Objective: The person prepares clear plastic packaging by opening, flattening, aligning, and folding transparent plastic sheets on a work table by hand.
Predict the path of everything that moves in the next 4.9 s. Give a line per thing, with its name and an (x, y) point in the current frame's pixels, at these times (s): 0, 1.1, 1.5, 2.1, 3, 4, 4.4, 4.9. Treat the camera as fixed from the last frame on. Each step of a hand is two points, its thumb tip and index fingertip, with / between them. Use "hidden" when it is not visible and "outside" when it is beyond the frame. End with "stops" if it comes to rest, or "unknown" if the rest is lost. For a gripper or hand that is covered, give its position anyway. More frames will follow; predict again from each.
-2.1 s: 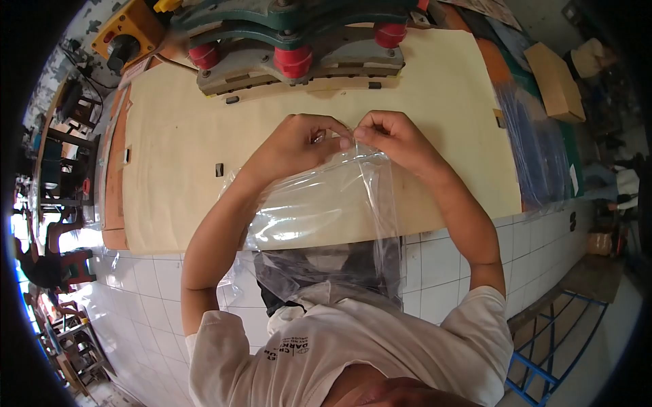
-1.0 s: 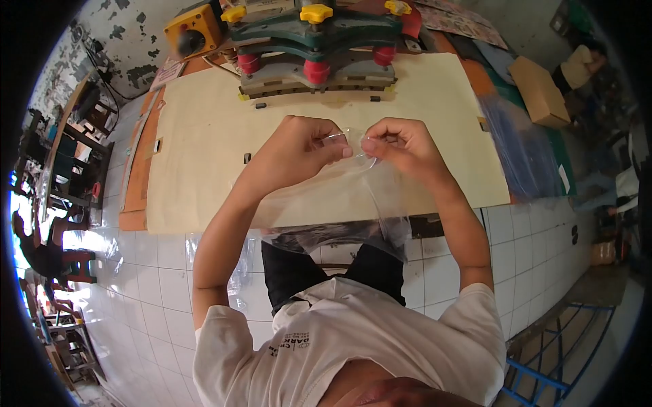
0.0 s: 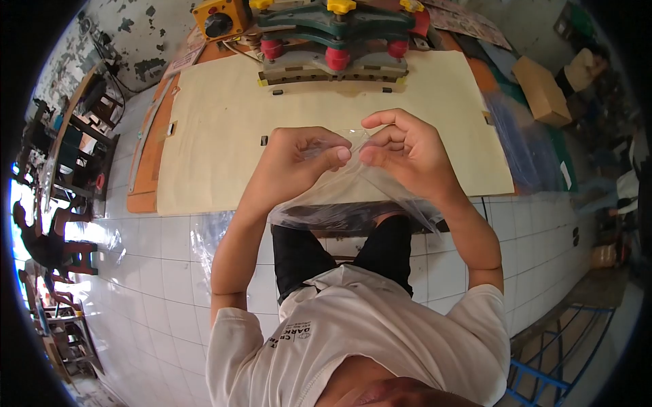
clear plastic bag: (351, 191) (340, 174) (344, 176) (361, 177) (368, 191) (371, 186) (373, 179) (373, 175)
left hand: (347, 156)/(346, 152) (249, 116)/(246, 107) (245, 116)/(245, 112) (273, 141)/(267, 143) (285, 180)/(283, 164) (375, 117)/(357, 125) (384, 123)/(377, 109) (387, 142)/(392, 117)
right hand: (363, 154)/(364, 128) (430, 205)/(435, 171) (442, 156)/(436, 154) (461, 130)/(454, 132) (448, 121)/(453, 112) (419, 105)/(420, 110) (419, 102)/(422, 107) (420, 100)/(424, 104)

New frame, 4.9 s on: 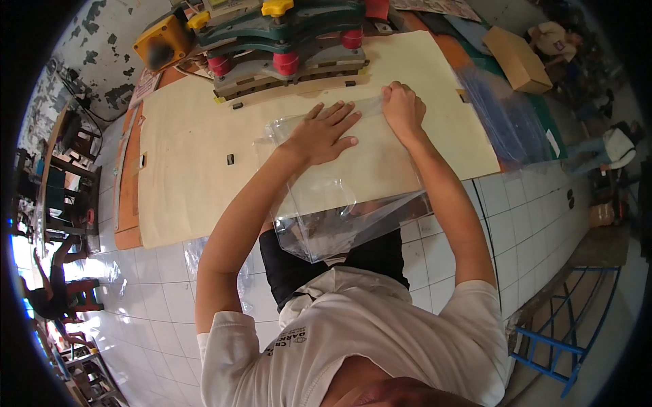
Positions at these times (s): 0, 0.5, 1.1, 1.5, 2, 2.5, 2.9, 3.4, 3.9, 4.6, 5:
clear plastic bag: (346, 176) (344, 179) (331, 173) stops
left hand: (355, 141)/(357, 112) (351, 140)/(351, 111) (275, 108)/(262, 138) (274, 107)/(262, 127) (270, 106)/(263, 128) (271, 110)/(261, 128) (281, 112)/(267, 124) (279, 118)/(266, 131) (348, 139)/(347, 109) (306, 136)/(313, 114) (304, 141)/(313, 116)
right hand: (386, 89)/(391, 93) (363, 124)/(363, 101) stops

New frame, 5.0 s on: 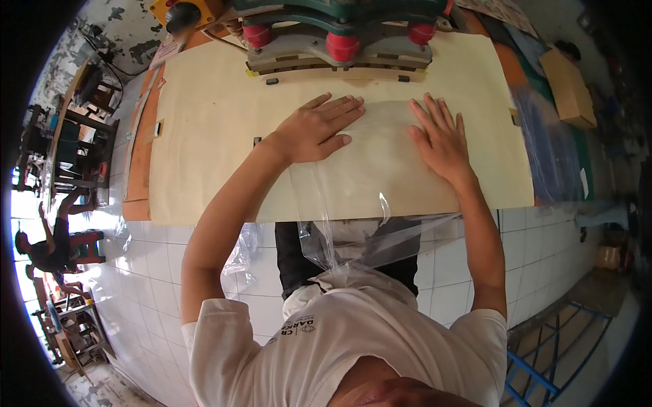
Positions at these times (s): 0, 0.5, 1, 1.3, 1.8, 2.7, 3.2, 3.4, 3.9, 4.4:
clear plastic bag: (369, 178) (380, 183) (378, 183) (380, 162) (374, 182) (379, 184) (386, 193) (391, 199) (402, 208) (400, 210)
left hand: (347, 138)/(361, 110) (337, 173)/(340, 135) (338, 175)/(343, 136) (301, 184)/(300, 162) (326, 237)/(289, 217) (320, 241)/(291, 227) (342, 266)/(335, 253) (362, 280)/(361, 271) (340, 243)/(354, 242) (331, 260)/(336, 250)
right hand: (413, 130)/(415, 103) (414, 131)/(417, 104) (414, 131)/(417, 103) (425, 122)/(432, 98) unknown

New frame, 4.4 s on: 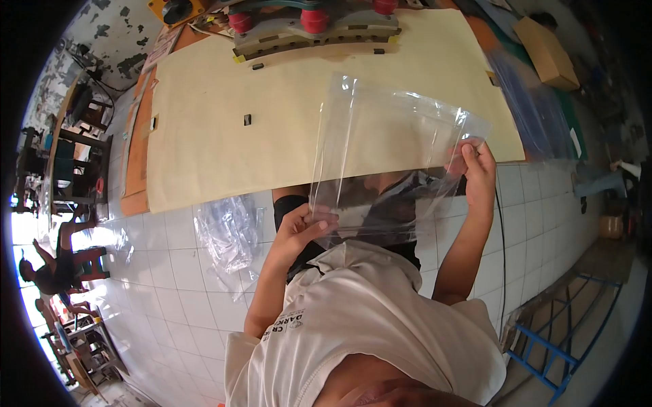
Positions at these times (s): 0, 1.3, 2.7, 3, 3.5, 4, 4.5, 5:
clear plastic bag: (387, 163) (350, 127) (355, 133) (353, 132) (355, 133) (356, 137) stops
left hand: (325, 220)/(329, 212) (229, 90)/(245, 102) (279, 105)/(271, 119) (275, 103)/(270, 113) (274, 105)/(268, 114) (283, 152)/(277, 150) (273, 157)/(265, 144) (274, 160)/(259, 146)
right hand: (468, 142)/(460, 141) (454, 67)/(441, 86) (423, 97)/(420, 112) (420, 96)/(423, 106) (424, 125)/(428, 147) (436, 127)/(430, 145) (435, 148)/(430, 164) (435, 148)/(429, 165)

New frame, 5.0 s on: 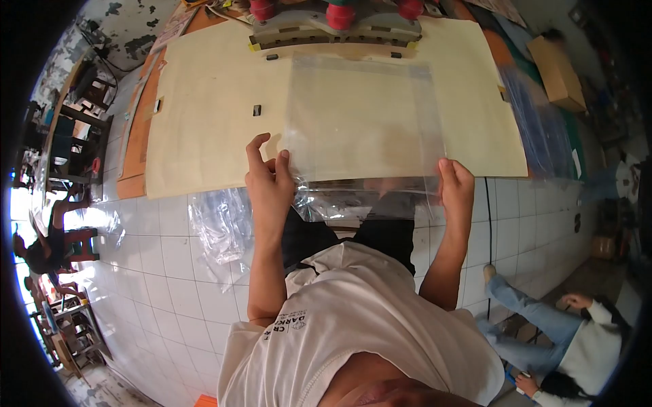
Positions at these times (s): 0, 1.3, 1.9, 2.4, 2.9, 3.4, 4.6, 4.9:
clear plastic bag: (365, 140) (152, 311) (195, 253) (209, 236) hidden hidden hidden hidden
left hand: (283, 154)/(269, 138) (146, 360)/(135, 343) (170, 254)/(167, 252) (203, 269)/(210, 268) (258, 298)/(260, 297) (224, 235)/(239, 244) (229, 118)/(231, 123) (223, 122)/(225, 126)
right hand: (445, 158)/(437, 173) (352, 242)/(351, 237) (351, 246)/(351, 239) (352, 248)/(351, 243) (353, 231)/(353, 230) (376, 211)/(372, 212) (508, 197)/(509, 196) (536, 161)/(544, 156)

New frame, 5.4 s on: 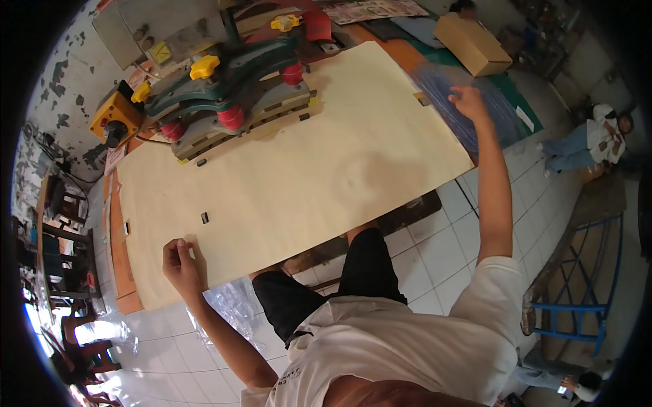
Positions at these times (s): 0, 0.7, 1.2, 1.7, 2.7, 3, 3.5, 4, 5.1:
clear plastic bag: (469, 110) (467, 108) (493, 88) (484, 61) (279, 237) (270, 244) (274, 245) (287, 243) (256, 257)
left hand: (181, 241)/(184, 243) (179, 240)/(184, 242) (179, 241)/(183, 243) (178, 242)/(183, 243) (227, 246)/(227, 246) (224, 242)/(224, 245) (221, 241)/(222, 243) (281, 243)/(283, 229) (218, 289)/(209, 278)
right hand: (449, 96)/(454, 89) (451, 94)/(449, 92) (510, 31)/(513, 24) outside (285, 193)/(281, 195) (296, 235)/(283, 222) (307, 240)/(300, 232) (306, 231)/(303, 228) (342, 197)/(340, 206)

